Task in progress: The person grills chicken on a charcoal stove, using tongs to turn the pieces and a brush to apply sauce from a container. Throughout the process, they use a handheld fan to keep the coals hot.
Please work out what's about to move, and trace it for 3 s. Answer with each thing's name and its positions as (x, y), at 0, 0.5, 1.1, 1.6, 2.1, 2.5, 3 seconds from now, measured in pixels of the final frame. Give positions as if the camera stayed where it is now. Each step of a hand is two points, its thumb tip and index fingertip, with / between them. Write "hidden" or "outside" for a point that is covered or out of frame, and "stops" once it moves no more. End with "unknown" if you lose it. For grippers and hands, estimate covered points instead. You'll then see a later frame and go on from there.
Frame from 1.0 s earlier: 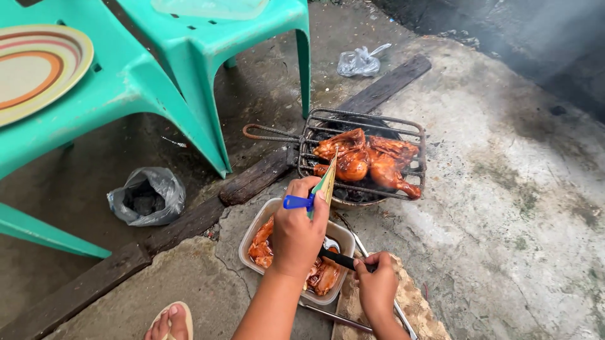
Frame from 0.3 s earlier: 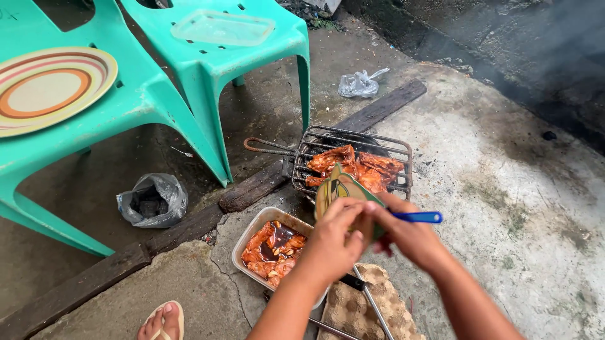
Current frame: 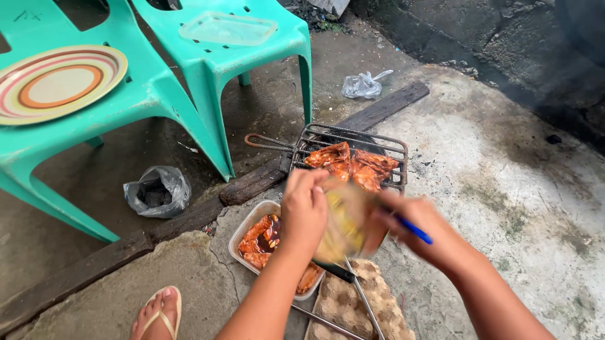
cartoon hand fan with blue handle: (348, 219) (363, 224) (323, 233) (304, 230) (372, 189) (285, 229) (354, 181)
metal grill rack with chicken: (349, 161) (349, 161) (345, 168) (343, 169) (338, 169) (341, 165) (337, 169)
left hand: (316, 187)/(325, 174) (340, 169)/(347, 161) (315, 161)/(322, 159) (297, 167)/(304, 162) (285, 165)/(289, 163) (277, 156)/(282, 156) (276, 157)/(280, 157)
right hand: (378, 216)/(381, 212) (373, 228)/(371, 216) (354, 227)/(355, 221) (322, 229)/(326, 231) (346, 220)/(361, 226) (315, 209)/(314, 213) (339, 206)/(344, 204)

